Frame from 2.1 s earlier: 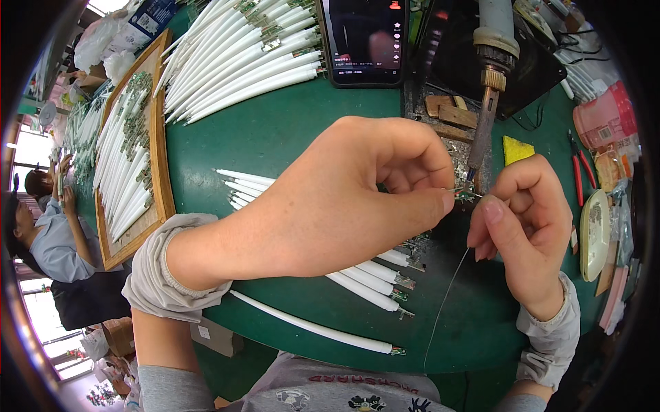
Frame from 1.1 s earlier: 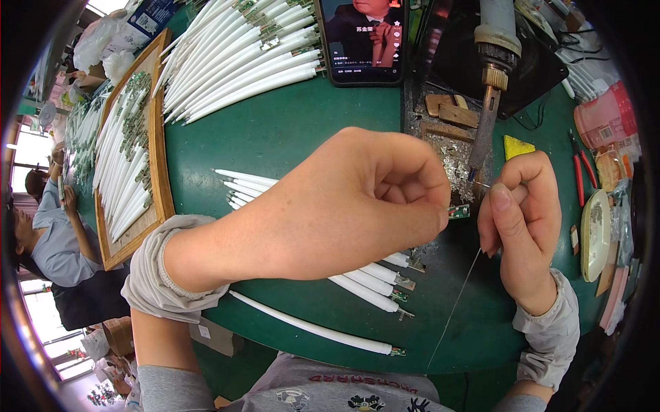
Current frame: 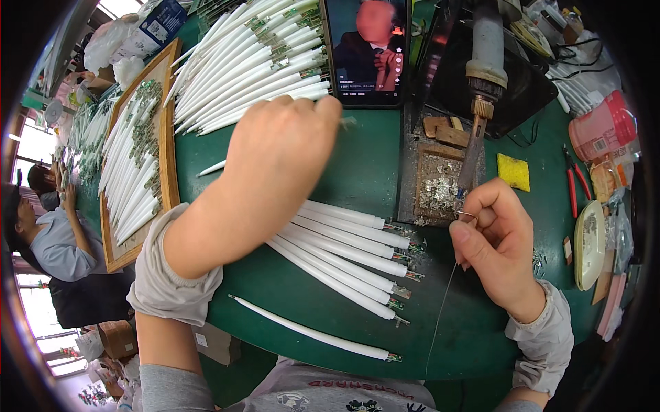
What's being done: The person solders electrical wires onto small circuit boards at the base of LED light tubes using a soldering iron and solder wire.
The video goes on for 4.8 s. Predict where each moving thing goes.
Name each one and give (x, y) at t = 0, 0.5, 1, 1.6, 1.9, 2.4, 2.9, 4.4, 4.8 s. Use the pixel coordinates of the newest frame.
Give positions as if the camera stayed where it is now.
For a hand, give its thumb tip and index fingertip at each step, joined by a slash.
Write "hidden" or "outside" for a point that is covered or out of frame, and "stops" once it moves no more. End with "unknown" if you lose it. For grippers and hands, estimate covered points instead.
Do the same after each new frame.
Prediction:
thin solder wire: (445, 293) (429, 295) (430, 293) (437, 297) (437, 294) (438, 293) (437, 294) (436, 291) (439, 289)
white tube with circuit board: (270, 143) (381, 240) (385, 234) (391, 209) (391, 208) (388, 210) (387, 218) (378, 205) (384, 221)
left hand: (315, 133)/(310, 123) (400, 253)/(410, 232) (417, 244)/(415, 230) (422, 212)/(423, 204) (423, 210)/(426, 203) (416, 211)/(419, 206) (421, 218)/(424, 215) (417, 213)/(412, 210) (417, 223)/(415, 217)
right hand: (453, 224)/(466, 214) (447, 250)/(452, 229) (453, 240)/(457, 215) (475, 223)/(481, 218) (477, 219)/(483, 211) (479, 223)/(485, 216) (477, 224)/(483, 215) (472, 214)/(480, 206) (476, 212)/(482, 205)

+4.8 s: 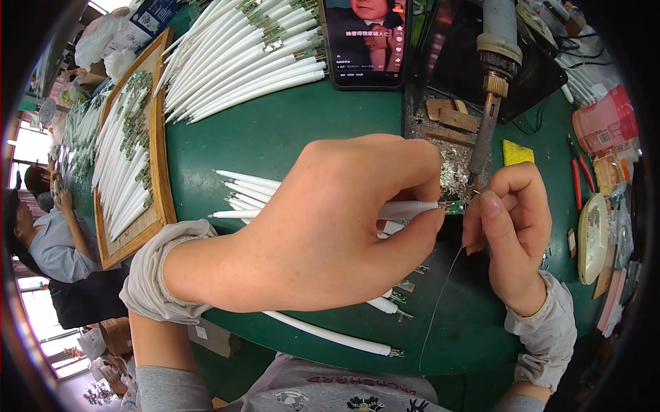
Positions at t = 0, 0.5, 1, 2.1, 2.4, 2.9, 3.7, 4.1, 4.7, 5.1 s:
white tube with circuit board: (388, 210) (346, 274) (314, 319) stops
white tube with circuit board: hidden hidden (245, 125) (388, 222) (386, 212) (388, 204) (391, 213) (391, 215) (406, 195) (457, 194)
left hand: (423, 212)/(421, 206) (374, 183)/(372, 170) (292, 102)/(282, 96) (423, 235)/(421, 224) (425, 225)/(419, 216) (427, 217)/(421, 209) (419, 224)/(419, 206) (418, 228)/(418, 210) (431, 211)/(428, 201) (437, 204)/(435, 197)
right hand: (484, 201)/(490, 194) (481, 204)/(488, 199) (472, 210)/(480, 202) (457, 233)/(461, 208) (455, 233)/(463, 212) (477, 223)/(481, 198) (452, 223)/(455, 206) (449, 227)/(454, 210) (480, 204)/(485, 197) (485, 204)/(490, 196)

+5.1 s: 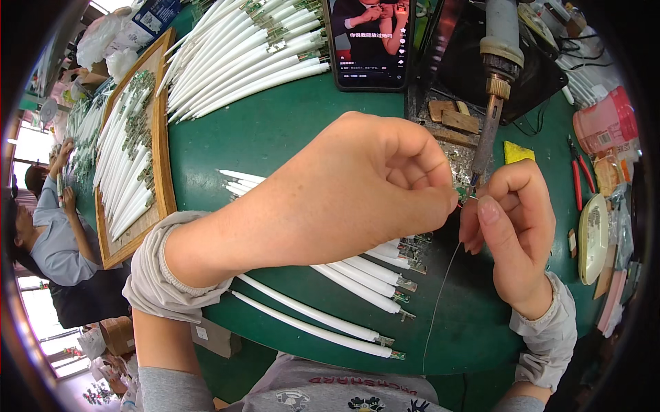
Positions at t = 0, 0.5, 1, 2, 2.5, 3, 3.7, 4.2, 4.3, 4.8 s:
thin solder wire: (443, 280) (442, 282) (451, 279) (451, 286) (447, 284) (456, 293) (451, 283) (455, 285) (455, 287) (450, 292)
white tube with circuit board: (459, 194) (464, 190) (455, 189) (437, 213) (442, 221) (453, 208) (466, 195) (459, 216) (459, 218) (449, 226)
left hand: (439, 204)/(438, 198) (442, 199)/(440, 193) (440, 198)/(437, 196) (432, 227)/(432, 216) (426, 230)/(418, 225) (432, 215)/(427, 209) (448, 197)/(442, 197) (438, 224)/(435, 217) (433, 229)/(433, 219) (426, 237)/(428, 226)
right hand: (486, 203)/(491, 196) (482, 204)/(487, 194) (469, 209)/(485, 197) (457, 226)/(465, 217) (457, 224)/(465, 215) (471, 217)/(484, 206) (484, 203)/(492, 191) (477, 219)/(488, 198) (473, 222)/(482, 197) (460, 230)/(465, 215)

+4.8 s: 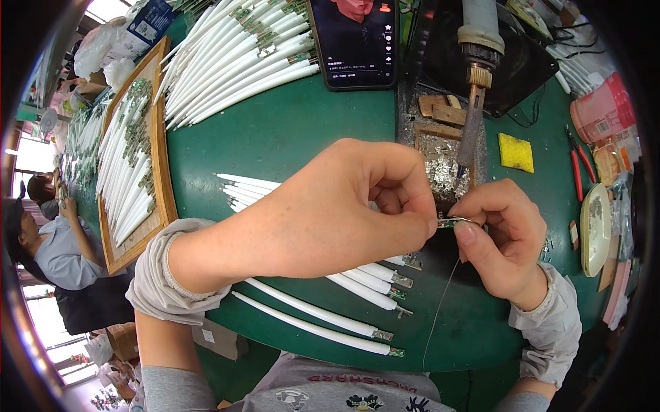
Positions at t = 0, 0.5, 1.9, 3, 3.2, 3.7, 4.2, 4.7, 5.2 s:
thin solder wire: (445, 288) (438, 308) (443, 285) (440, 319) (440, 323) (447, 323) (448, 323) (444, 321) (445, 316)
white tube with circuit board: (441, 221) (363, 208) hidden hidden hidden hidden hidden hidden hidden
bundle of white tubes: (357, 276) (357, 276) (122, 177) (365, 297) (363, 299) (359, 284) (323, 279) (315, 279) (314, 280)
left hand: (418, 233)/(420, 222) (352, 253)/(374, 165) (212, 210)/(223, 177) (370, 358)/(374, 331) (370, 364)/(378, 338) (353, 341)/(362, 302) (310, 256)/(328, 229) (298, 247)/(311, 229) (304, 252)/(317, 229)
right hand: (454, 225)/(458, 210) (434, 248)/(438, 241) (440, 211)/(444, 202) (432, 225)/(439, 216) (432, 229)/(439, 220) (437, 245)/(448, 241) (441, 250)/(452, 245) (438, 249)/(447, 244) (439, 242)/(448, 237)

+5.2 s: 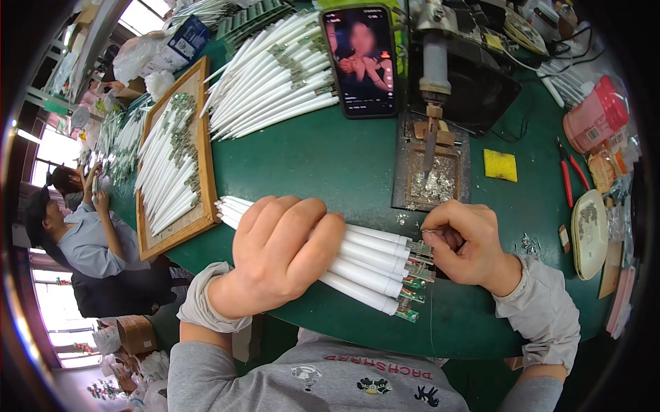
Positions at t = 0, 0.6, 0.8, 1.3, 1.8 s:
thin solder wire: (432, 299) (435, 293) (439, 282) (431, 267) (441, 278)
bundle of white tubes: (328, 250) (159, 109) (165, 98) (177, 99) (175, 102)
left hand: (323, 234)/(332, 214) (151, 130)/(148, 115) (157, 116)/(158, 103) (176, 109)/(175, 99) (179, 97)/(177, 96)
right hand: (428, 238)/(434, 233) (437, 239)/(442, 238) (442, 246)/(446, 243) (438, 230)/(439, 230) (443, 237)/(451, 236)

